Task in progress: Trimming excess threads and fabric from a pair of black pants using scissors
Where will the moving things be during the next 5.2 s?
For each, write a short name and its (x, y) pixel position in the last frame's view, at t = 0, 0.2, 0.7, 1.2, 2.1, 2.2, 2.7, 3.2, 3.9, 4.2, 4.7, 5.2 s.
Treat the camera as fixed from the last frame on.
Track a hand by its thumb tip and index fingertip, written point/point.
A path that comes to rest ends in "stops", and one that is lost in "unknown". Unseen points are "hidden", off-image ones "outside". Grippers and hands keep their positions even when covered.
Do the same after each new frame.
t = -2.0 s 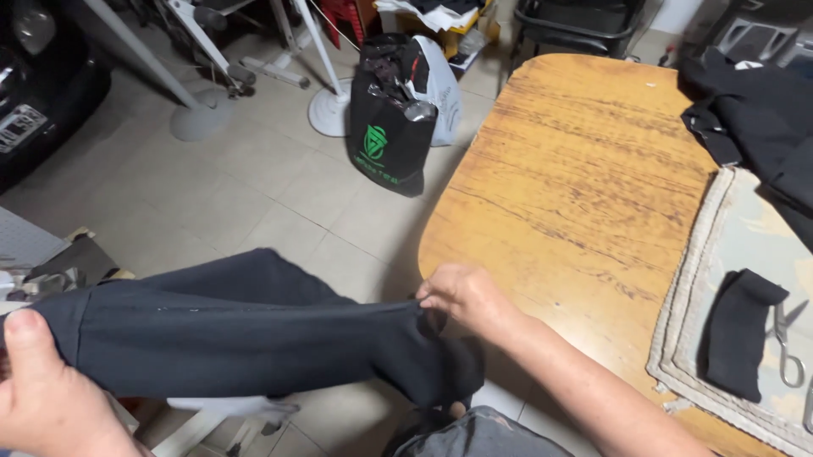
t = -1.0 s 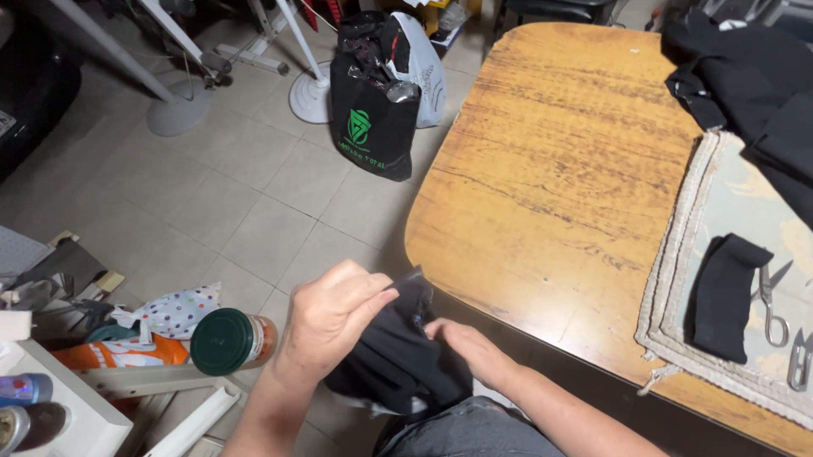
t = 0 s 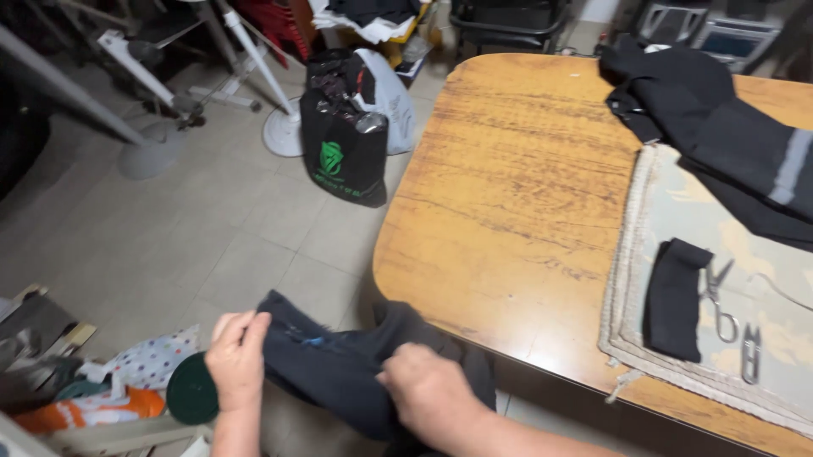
black pants with white pocket linings: (362, 374) (352, 342) (515, 210) (505, 213) (491, 200) (504, 218) (557, 219) outside outside outside outside (617, 286)
left hand: (263, 317)/(259, 317) (258, 213)/(253, 220) (615, 179)/(638, 154) (437, 202)/(436, 201) (419, 212)/(427, 211) (406, 204)/(402, 173) (483, 179)/(492, 170) (752, 312)/(748, 281) outside unknown
right hand: (382, 375)/(396, 384) (368, 329)/(387, 340) (561, 266)/(561, 289) (574, 283)/(580, 295) (456, 179)/(444, 163) (468, 186)/(459, 173) (686, 202)/(692, 206) outside unknown

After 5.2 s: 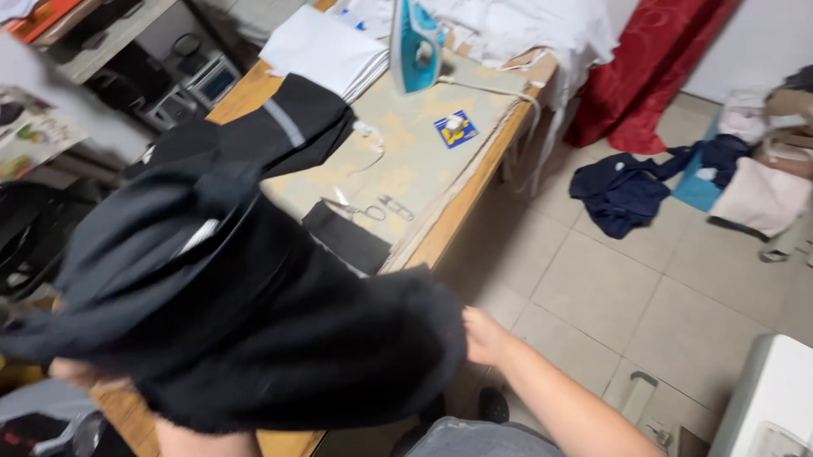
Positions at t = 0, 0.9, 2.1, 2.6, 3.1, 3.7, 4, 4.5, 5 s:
black pants with white pocket linings: (260, 317) outside (20, 397) (138, 373) (159, 367) (178, 355) (215, 352) (207, 351) (203, 363)
left hand: (204, 308)/(204, 270) outside/(185, 443) outside (139, 417)/(125, 420) (263, 382)/(254, 395) (245, 380)/(237, 394) (173, 383)/(162, 405) (174, 371)/(162, 390) (136, 386)/(137, 403)
right hand: (455, 317)/(444, 319) (433, 350)/(433, 287) unknown

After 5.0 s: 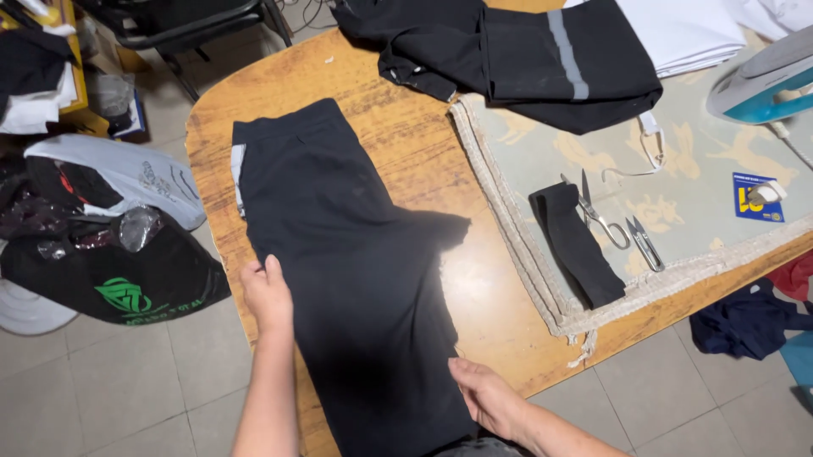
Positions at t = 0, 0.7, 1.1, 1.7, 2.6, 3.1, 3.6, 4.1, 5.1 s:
black pants with white pocket linings: (356, 279) (358, 276) (363, 270) (370, 259) (364, 253) (358, 247) (365, 245) (360, 246) (350, 245)
left hand: (270, 255)/(263, 273) (273, 252)/(262, 249) (387, 205)/(387, 194) (351, 160)/(350, 164) (405, 198)/(404, 176) (419, 216)/(427, 190) (417, 230)/(412, 198) (433, 209)/(430, 183) (409, 194)/(428, 186)
right hand: (452, 360)/(434, 370) (461, 363)/(478, 376) (454, 366)/(478, 379) (471, 353)/(498, 371) (476, 356)/(478, 339) (415, 363)/(407, 315) (459, 259)/(466, 248) (431, 243)/(444, 227) (437, 267)/(448, 268)

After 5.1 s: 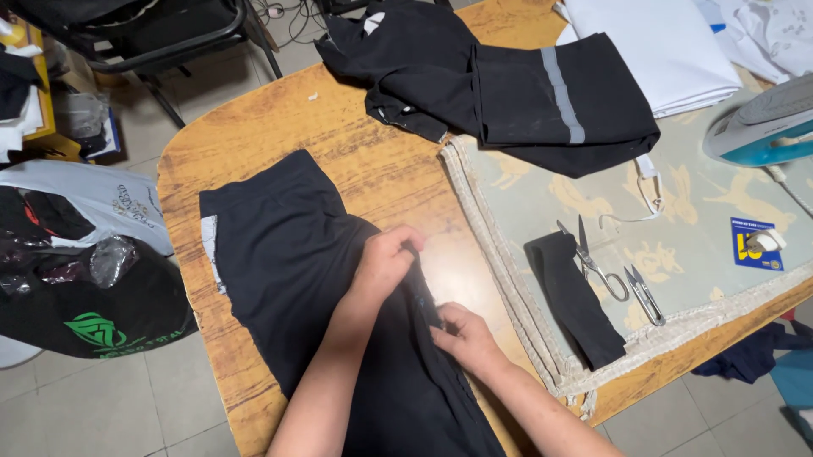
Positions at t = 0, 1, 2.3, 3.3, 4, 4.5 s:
black pants with white pocket linings: (337, 311) (341, 311) (346, 318) (356, 323) (364, 341) (352, 349)
left hand: (400, 255)/(420, 248) (417, 252)/(428, 240) (428, 247)/(430, 238) (461, 363)/(471, 341) (445, 364)/(445, 362) (422, 377)/(420, 372)
right hand: (430, 330)/(442, 331) (482, 407)/(484, 398) (456, 347)/(456, 339) (537, 334)/(534, 326) (484, 353)/(473, 349) (428, 349)/(439, 355)

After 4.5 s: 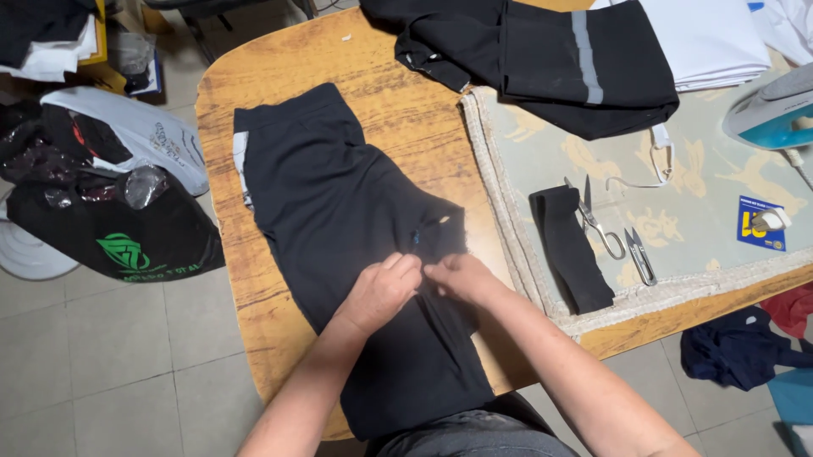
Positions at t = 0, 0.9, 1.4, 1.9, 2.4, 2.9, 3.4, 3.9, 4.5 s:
left hand: (416, 293)/(415, 285) (431, 294)/(419, 285) (426, 294)/(417, 297) (430, 291)/(414, 294) (426, 293)/(420, 303) (425, 294)/(424, 291) (427, 316)/(428, 311) (430, 311)/(393, 319) (445, 337)/(402, 334)
right hand: (425, 270)/(435, 282) (422, 281)/(431, 287) (424, 270)/(429, 274) (427, 281)/(430, 286) (429, 271)/(434, 280) (575, 223)/(582, 218) (598, 241)/(608, 231) (594, 239)/(611, 237) (586, 232)/(589, 235)

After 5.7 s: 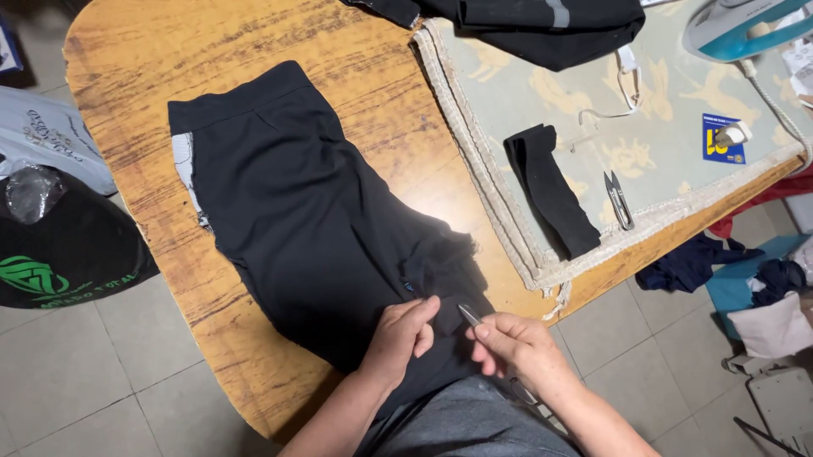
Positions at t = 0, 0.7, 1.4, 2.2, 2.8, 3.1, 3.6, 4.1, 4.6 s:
large silver scissors: (502, 355) (494, 351) (492, 353) (488, 346) (472, 337) (473, 334) (482, 337) stops
left hand: (437, 300)/(413, 335) (427, 296)/(428, 337) (435, 298)/(409, 330) (435, 295)/(410, 328) (437, 295)/(422, 331) (439, 296)/(427, 329) (449, 309)/(436, 329) stops
right hand: (475, 329)/(470, 346) (466, 329)/(476, 345) (466, 331)/(472, 347) (463, 327)/(468, 341) (458, 317)/(458, 332) (462, 309)/(463, 323) (462, 316)/(461, 327) (464, 314)/(465, 330) (463, 304)/(466, 320)

